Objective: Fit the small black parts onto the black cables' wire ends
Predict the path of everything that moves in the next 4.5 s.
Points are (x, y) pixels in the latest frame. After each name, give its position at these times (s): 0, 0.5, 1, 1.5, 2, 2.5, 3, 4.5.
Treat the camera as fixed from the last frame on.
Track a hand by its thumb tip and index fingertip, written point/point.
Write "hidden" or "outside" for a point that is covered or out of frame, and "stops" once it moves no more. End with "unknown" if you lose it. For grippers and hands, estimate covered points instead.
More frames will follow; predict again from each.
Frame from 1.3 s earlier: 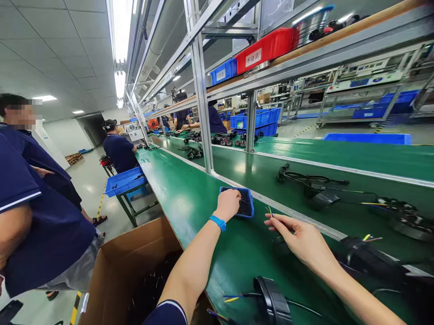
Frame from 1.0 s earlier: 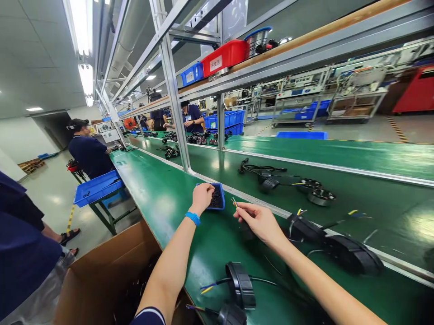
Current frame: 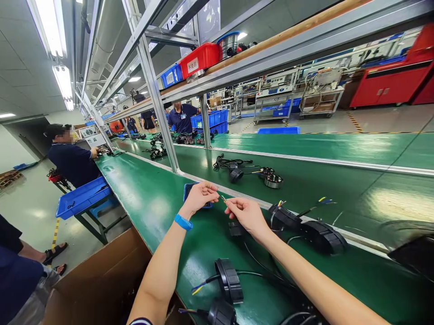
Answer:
left hand: (222, 196)/(216, 191) (222, 196)/(216, 190) (227, 201)/(221, 195) (220, 194)/(214, 188) (222, 198)/(217, 192) (222, 194)/(218, 194) (219, 194)/(220, 194) (229, 198)/(231, 201)

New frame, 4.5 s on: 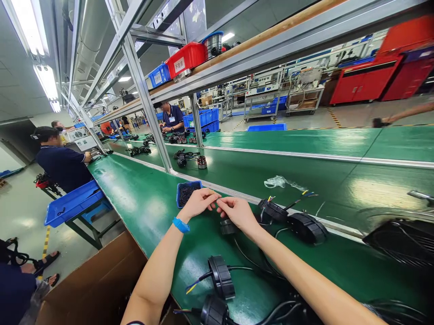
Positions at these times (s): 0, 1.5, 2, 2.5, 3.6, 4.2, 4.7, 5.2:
black cable with round cap: (228, 227) (227, 223) (244, 212) (267, 223) stops
black cable with round cap: (221, 277) (221, 277) (221, 277) (205, 272) (221, 230) stops
left hand: (220, 196)/(222, 198) (224, 200)/(218, 183) (199, 194)/(199, 192) (197, 195)/(199, 194) (193, 191)/(197, 190) stops
right hand: (214, 201)/(215, 209) (222, 205)/(223, 195) (243, 197)/(244, 183) (200, 280)/(195, 271) (211, 204)/(213, 208) stops

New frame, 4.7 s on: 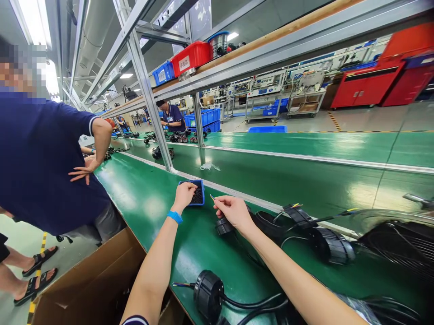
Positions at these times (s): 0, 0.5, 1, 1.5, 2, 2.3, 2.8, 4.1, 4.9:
small black sleeve parts: hidden (197, 188) (208, 192) (208, 193) (209, 194) (209, 194) (214, 197) (209, 190) (209, 193)
left hand: (194, 189)/(198, 188) (196, 189)/(198, 188) (210, 194)/(208, 188) (210, 195)/(207, 187) (210, 196)/(208, 187) (210, 197)/(209, 187) (217, 202)/(215, 194) (211, 190)/(207, 182) (211, 191)/(208, 183)

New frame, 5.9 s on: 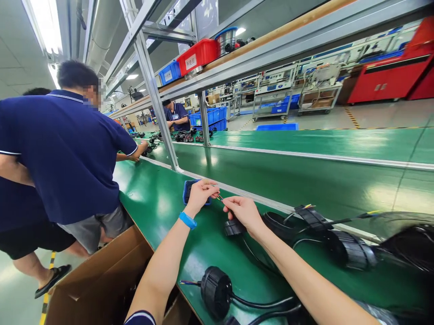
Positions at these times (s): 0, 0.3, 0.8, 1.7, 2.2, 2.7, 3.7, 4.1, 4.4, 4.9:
black cable with round cap: (235, 227) (235, 227) (235, 227) (235, 226) (233, 227) (234, 224) (256, 211) stops
black cable with round cap: (216, 291) (216, 291) (216, 291) (216, 291) (216, 291) (216, 291) (223, 242) (233, 231) (217, 257) (234, 240)
left hand: (221, 188)/(217, 185) (221, 190)/(217, 185) (223, 191)/(219, 187) (227, 196)/(224, 195) (233, 204)/(230, 192) (232, 206)/(231, 194) (205, 194)/(204, 192) (202, 192)/(205, 191) stops
right hand: (220, 200)/(223, 207) (222, 200)/(224, 207) (222, 201)/(223, 207) (223, 207)/(223, 195) (223, 207)/(225, 193) (223, 210)/(223, 197) (216, 229)/(217, 242) (226, 208)/(224, 222) (208, 235)/(208, 249) (226, 218)/(224, 226)

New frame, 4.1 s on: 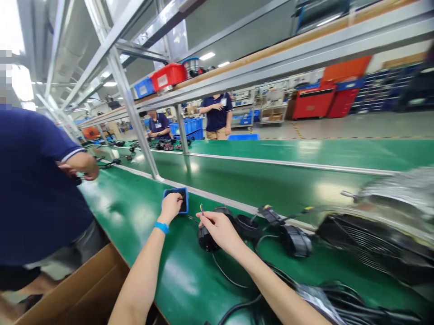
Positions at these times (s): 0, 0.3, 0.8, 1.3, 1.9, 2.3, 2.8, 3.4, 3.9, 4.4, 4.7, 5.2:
black cable with round cap: (207, 237) (194, 266) (210, 246) (205, 252) (207, 256) stops
small black sleeve parts: hidden hidden hidden hidden hidden hidden (194, 210) (196, 213) (197, 214) (202, 214) stops
left hand: (182, 200)/(184, 199) (181, 197)/(183, 198) (180, 198)/(184, 199) (179, 198)/(183, 198) (178, 197)/(183, 197) (178, 196)/(183, 196) (196, 210)/(197, 204) (198, 214)/(197, 207) (199, 215)/(199, 209) (203, 216)/(202, 210) stops
right hand: (201, 216)/(199, 229) (185, 244)/(186, 259) (203, 225)/(201, 233) (197, 226)/(195, 233) (196, 228)/(197, 229) (197, 226)/(199, 232) (199, 222)/(200, 231) (201, 221)/(202, 229) (202, 222)/(202, 230) (205, 220)/(204, 225) stops

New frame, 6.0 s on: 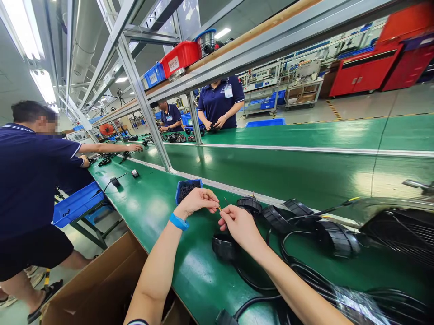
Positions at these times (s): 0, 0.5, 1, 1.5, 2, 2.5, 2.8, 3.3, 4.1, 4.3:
left hand: (220, 206)/(218, 202) (221, 204)/(220, 201) (222, 205)/(220, 205) (219, 202)/(220, 199) (221, 196)/(220, 192) (222, 197)/(221, 193) (222, 198)/(221, 194) (224, 205)/(225, 203) (219, 213)/(220, 208) (225, 219)/(225, 214)
right hand: (221, 212)/(219, 218) (222, 210)/(221, 216) (223, 210)/(222, 216) (222, 210)/(220, 217) (220, 211)/(219, 217) (220, 211)/(219, 218) (220, 212)/(219, 218) (221, 211)/(219, 217) (220, 221)/(216, 209) (220, 220)/(217, 209)

